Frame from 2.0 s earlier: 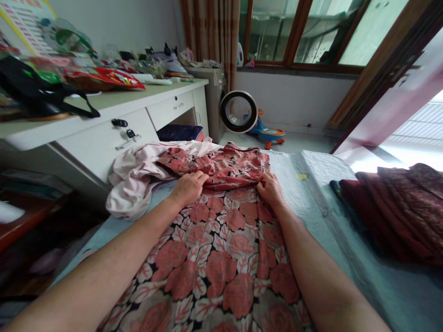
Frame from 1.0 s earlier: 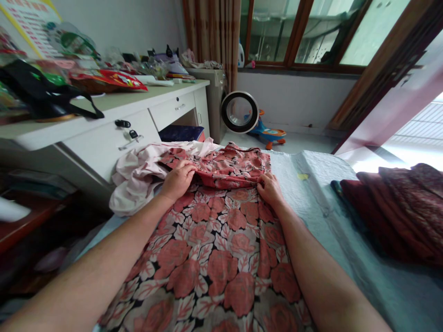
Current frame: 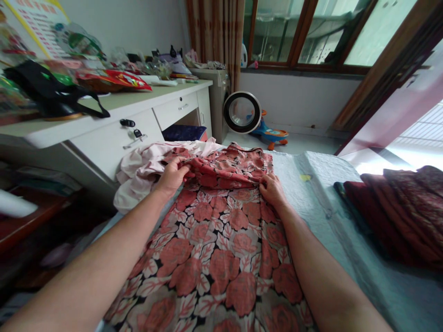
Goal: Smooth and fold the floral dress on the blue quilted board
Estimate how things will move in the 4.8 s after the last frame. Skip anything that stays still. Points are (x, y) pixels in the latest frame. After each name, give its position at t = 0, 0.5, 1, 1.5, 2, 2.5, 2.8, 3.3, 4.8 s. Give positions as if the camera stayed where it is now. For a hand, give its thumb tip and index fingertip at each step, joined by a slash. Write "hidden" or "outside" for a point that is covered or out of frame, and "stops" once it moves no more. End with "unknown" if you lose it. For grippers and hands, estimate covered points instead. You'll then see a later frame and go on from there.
left hand: (192, 168)/(190, 163) (184, 180)/(185, 177) (187, 191)/(194, 191) (184, 208)/(196, 197) (187, 204)/(195, 203) (188, 204)/(189, 203) (208, 209)/(212, 208) (217, 206)/(216, 202) (206, 182)/(206, 182)

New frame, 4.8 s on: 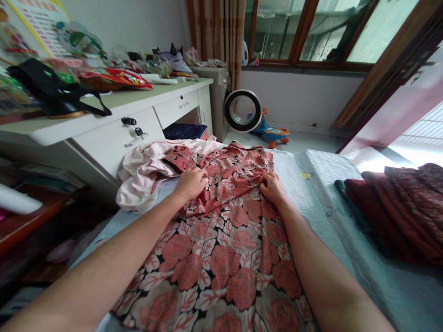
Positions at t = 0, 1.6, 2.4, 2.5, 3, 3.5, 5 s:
left hand: (207, 180)/(207, 180) (191, 172)/(186, 174) (187, 182)/(188, 166) (183, 184)/(187, 167) (211, 196)/(218, 191) (219, 191)/(222, 192) (235, 166)/(237, 166)

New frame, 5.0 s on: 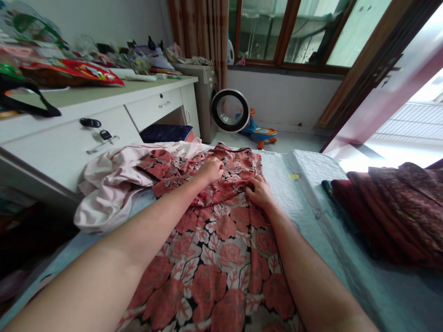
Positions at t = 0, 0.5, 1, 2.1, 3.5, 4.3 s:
left hand: (222, 170)/(224, 170) (232, 169)/(228, 171) (233, 170)/(231, 169) (241, 180)/(238, 172) (169, 183)/(166, 183) (218, 159)/(216, 155)

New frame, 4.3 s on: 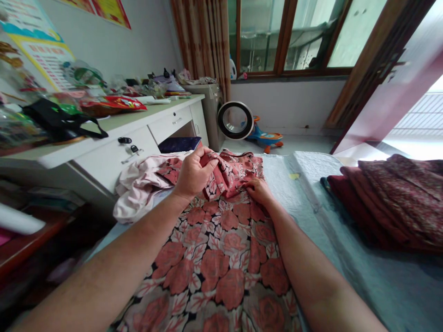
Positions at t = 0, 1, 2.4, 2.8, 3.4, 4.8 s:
red floral dress: (213, 219) (215, 217) (221, 220) stops
left hand: (217, 160)/(215, 158) (266, 256)/(278, 252) (231, 193)/(236, 191) (234, 198)/(239, 190) (230, 193)/(235, 191) (230, 195)/(234, 191)
right hand: (248, 187)/(242, 187) (256, 182)/(257, 184) (261, 179)/(261, 176) stops

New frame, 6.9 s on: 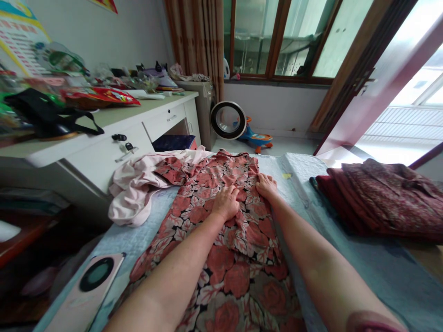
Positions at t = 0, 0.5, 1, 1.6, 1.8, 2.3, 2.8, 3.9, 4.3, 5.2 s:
red floral dress: (208, 208) (209, 206) (209, 207) (208, 205) (207, 206) (213, 215) (210, 216) (214, 219) stops
left hand: (235, 201)/(239, 193) (235, 202)/(239, 194) (234, 201)/(236, 197) (232, 197)/(235, 195) (233, 199)/(235, 193) (240, 260)/(242, 234) (232, 251)/(245, 237) (234, 258)/(244, 247) (242, 261)/(248, 260) (236, 267)/(246, 266)
right hand: (259, 183)/(255, 176) (256, 164)/(253, 164) (252, 165)/(250, 163) (261, 183)/(257, 179) (267, 205)/(261, 202) (274, 259)/(270, 241) (281, 255)/(271, 248) (285, 259)/(281, 258) (285, 261)/(276, 258) (282, 265)/(273, 265)

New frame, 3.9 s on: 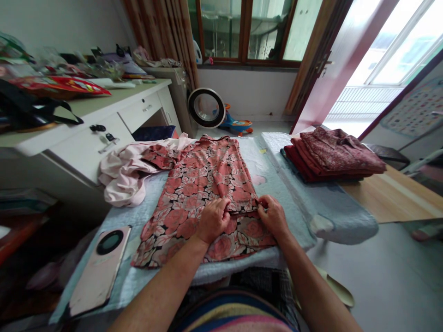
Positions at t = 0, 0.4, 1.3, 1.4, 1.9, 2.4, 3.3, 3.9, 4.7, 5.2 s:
left hand: (224, 212)/(230, 203) (230, 212)/(234, 211) (226, 218)/(234, 216) (225, 217)/(233, 214) (232, 218)/(234, 218) (236, 219)/(239, 216) (235, 218)/(239, 217) (229, 206)/(233, 206) (217, 171)/(216, 169) (212, 167)/(212, 168)
right hand: (261, 205)/(258, 205) (261, 207)/(254, 206) (259, 210)/(253, 211) (261, 210)/(254, 209) (262, 210)/(254, 210) (252, 204)/(244, 205) (230, 190)/(230, 189) (229, 194)/(229, 189) stops

